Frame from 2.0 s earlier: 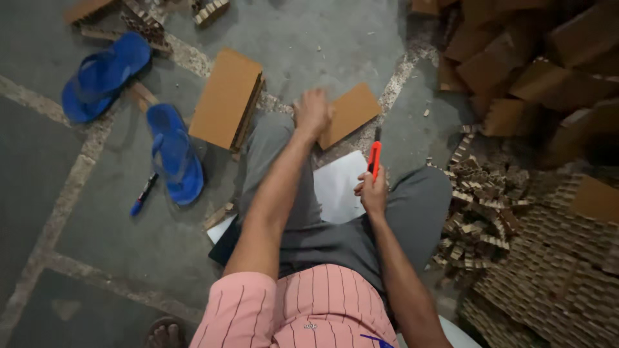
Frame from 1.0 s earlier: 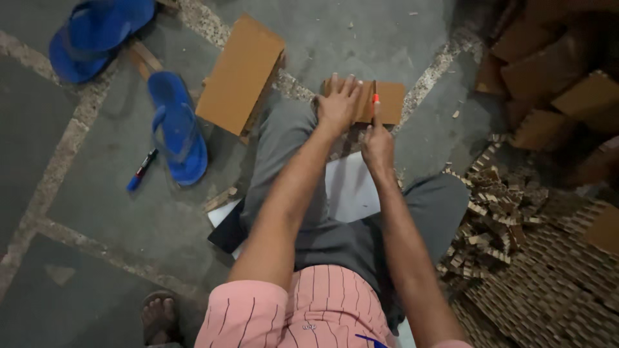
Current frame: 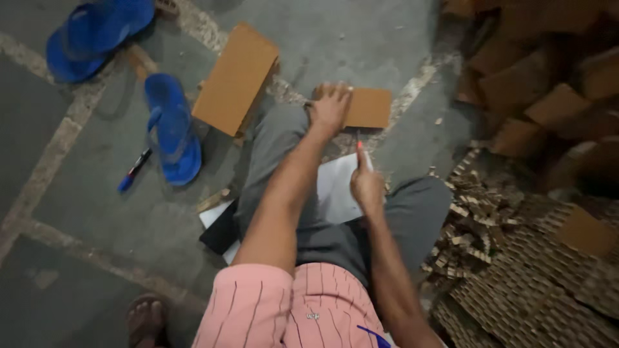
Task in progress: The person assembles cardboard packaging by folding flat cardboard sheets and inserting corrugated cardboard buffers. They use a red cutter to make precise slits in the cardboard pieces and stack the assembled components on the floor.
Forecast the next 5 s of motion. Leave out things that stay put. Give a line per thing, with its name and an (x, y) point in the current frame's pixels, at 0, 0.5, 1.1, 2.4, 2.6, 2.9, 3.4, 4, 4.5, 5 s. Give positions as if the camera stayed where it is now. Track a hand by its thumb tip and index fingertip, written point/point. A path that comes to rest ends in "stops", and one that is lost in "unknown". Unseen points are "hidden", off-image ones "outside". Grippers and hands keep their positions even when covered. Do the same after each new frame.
red utility cutter: (360, 153) (361, 204) (361, 204) (361, 204) (361, 204) (361, 204) (361, 204) (369, 186) (382, 183) (366, 139)
brown honeycomb cardboard piece: (354, 107) (373, 142) (390, 178) (387, 170) (374, 171) (402, 151) hidden hidden hidden hidden
brown honeycomb cardboard piece: (235, 78) (235, 78) (235, 78) (235, 78) (235, 78) (235, 78) (235, 78) (310, 62) (340, 124) (350, 120)
left hand: (346, 104)/(351, 87) (360, 151)/(352, 132) (375, 195)/(377, 181) (372, 184)/(382, 165) (367, 189)/(378, 172) (358, 163)/(357, 152) (309, 115)/(295, 92) (316, 100)/(296, 48) (335, 138)/(343, 97) (337, 124)/(345, 101)
right hand: (360, 170)/(363, 147) (374, 172)/(380, 163) (405, 177)/(393, 169) (459, 199)/(470, 198) (394, 171)/(379, 171) (424, 152)/(429, 145) (410, 168)/(424, 160) (355, 186)/(367, 180) (367, 179)/(373, 175) (355, 155)/(368, 130)

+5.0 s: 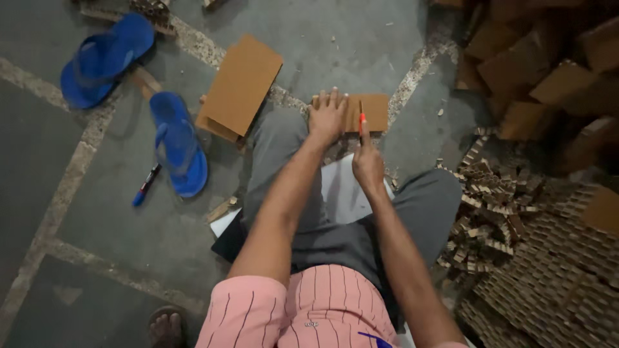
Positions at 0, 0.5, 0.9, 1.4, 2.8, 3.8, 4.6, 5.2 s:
red utility cutter: (363, 126) (355, 106) (353, 104) (358, 130) (352, 215) (352, 215) (350, 210) (367, 192)
brown honeycomb cardboard piece: (352, 113) (350, 107) (349, 107) (350, 108) (394, 179) (400, 164) hidden hidden
brown honeycomb cardboard piece: (243, 85) (243, 85) (243, 85) (243, 85) (243, 85) (243, 85) (269, 68) (358, 88)
left hand: (339, 118)/(345, 94) (342, 118)/(346, 93) (344, 114)/(346, 93) (343, 114)/(348, 92) (372, 186)/(373, 179) (366, 177)/(380, 164) (292, 91)/(257, 52) (352, 96)/(360, 105)
right hand: (357, 145)/(367, 119) (355, 133)/(363, 108) (355, 132)/(363, 106) (364, 151)/(365, 126) (401, 158)/(396, 156) (409, 166)/(394, 170) (341, 217)/(353, 203) (378, 178)/(368, 172)

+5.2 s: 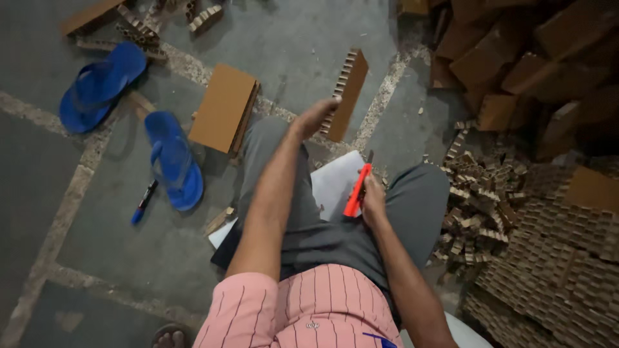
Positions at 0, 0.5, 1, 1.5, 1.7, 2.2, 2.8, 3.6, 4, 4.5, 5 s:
red utility cutter: (358, 189) (364, 184) (351, 125) (345, 107) (345, 107) (343, 158) (346, 202) stops
brown honeycomb cardboard piece: (345, 95) (339, 111) (344, 118) (345, 117) (345, 117) (342, 115) (369, 161) (370, 171) (368, 174) (370, 158) hidden
left hand: (339, 102)/(347, 110) (325, 109)/(316, 86) (330, 122)/(337, 103) (332, 120)/(338, 101) (335, 118)/(338, 101) (331, 117)/(337, 96) (362, 172)/(357, 154) (360, 182)/(363, 168) (361, 187)/(368, 173) (358, 172)/(369, 154) (310, 130)/(303, 108)
right hand: (369, 178)/(360, 173) (364, 187)/(370, 176) (353, 152)/(359, 125) (348, 133)/(354, 109) (350, 135)/(355, 111) (350, 182)/(353, 157) (374, 158)/(391, 149) (389, 161)/(393, 158) (399, 159)/(392, 165) (394, 156)/(379, 161) (590, 108)/(605, 104)

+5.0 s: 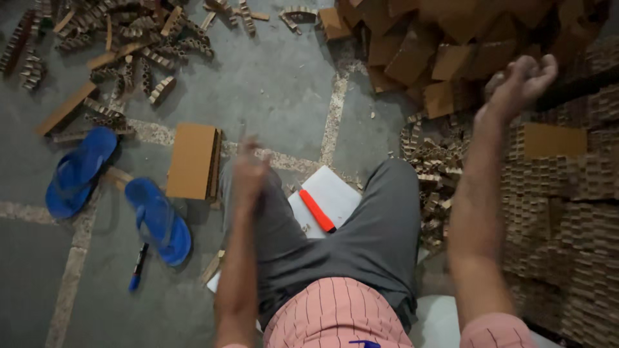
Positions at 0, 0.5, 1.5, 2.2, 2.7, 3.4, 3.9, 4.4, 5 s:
red utility cutter: (316, 210) (307, 205) (279, 160) (263, 142) (256, 140) (286, 204) (319, 228) stops
brown honeycomb cardboard piece: (192, 160) (189, 151) (290, 144) (291, 143) (290, 143) (285, 136) (333, 172) (339, 178) (346, 174)
left hand: (268, 158)/(254, 140) (211, 169)/(172, 154) (281, 155)/(279, 132) (283, 147)/(280, 129) (284, 145)/(281, 128) (274, 142)/(273, 120) (324, 189)/(314, 173) (328, 198)/(319, 180) (330, 199)/(328, 180)
right hand: (507, 62)/(519, 55) (317, 216)/(325, 198) (305, 175)/(302, 150) (296, 160)/(295, 137) (290, 148)/(287, 130) (313, 214)/(311, 192) (335, 172)/(345, 160) (342, 178)/(346, 170) (369, 167)/(354, 165)

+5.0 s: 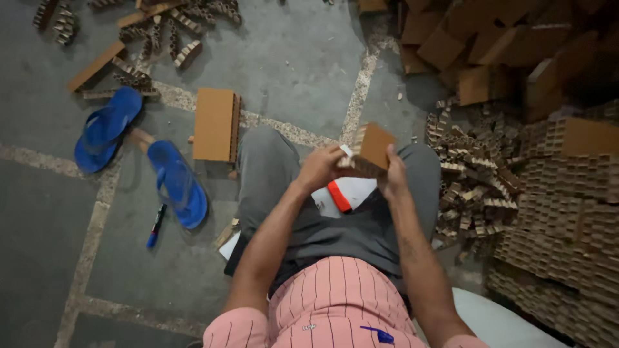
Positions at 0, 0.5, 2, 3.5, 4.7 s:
red utility cutter: (339, 196) (339, 196) (339, 196) (311, 150) (281, 108)
brown honeycomb cardboard piece: (368, 152) (358, 159) (506, 18) hidden hidden
brown honeycomb cardboard piece: (214, 125) (214, 125) (214, 125) (307, 119) (314, 120)
left hand: (351, 173)/(350, 155) (350, 178)/(346, 163) (322, 141)/(311, 121) (297, 124)/(295, 106) (302, 126)/(301, 108)
right hand: (392, 147)/(376, 144) (375, 148)/(374, 145) (495, 63)/(515, 47) (330, 165)/(335, 141) (313, 123)/(308, 105)

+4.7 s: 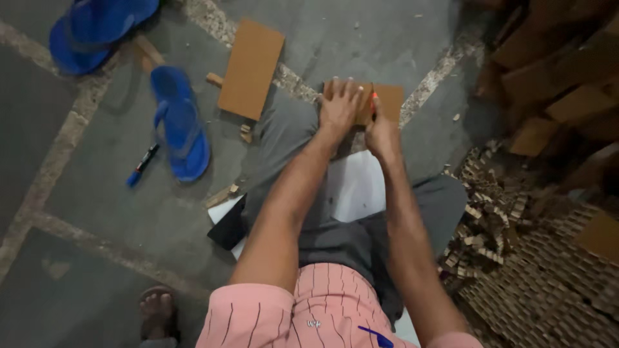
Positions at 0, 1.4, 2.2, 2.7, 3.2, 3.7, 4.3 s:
red utility cutter: (375, 104) (411, 231) (411, 231) (411, 231) (411, 231) (411, 231) (380, 198)
brown honeycomb cardboard piece: (364, 103) (426, 178) (407, 186) (429, 162) (451, 154) hidden hidden
brown honeycomb cardboard piece: (251, 70) (251, 70) (251, 70) (251, 70) (251, 70) (252, 66) (334, 43)
left hand: (353, 108)/(360, 87) (395, 191)/(398, 170) (390, 198)/(399, 181) (394, 179)/(407, 163) (387, 163)/(390, 139) (279, 96)/(237, 65) (324, 103)/(310, 50)
right hand: (373, 114)/(377, 92) (439, 175)/(425, 160) (404, 179)/(405, 176) (508, 196)/(541, 198) (468, 144)/(469, 139) (408, 167)/(423, 157) (362, 184)/(369, 178)

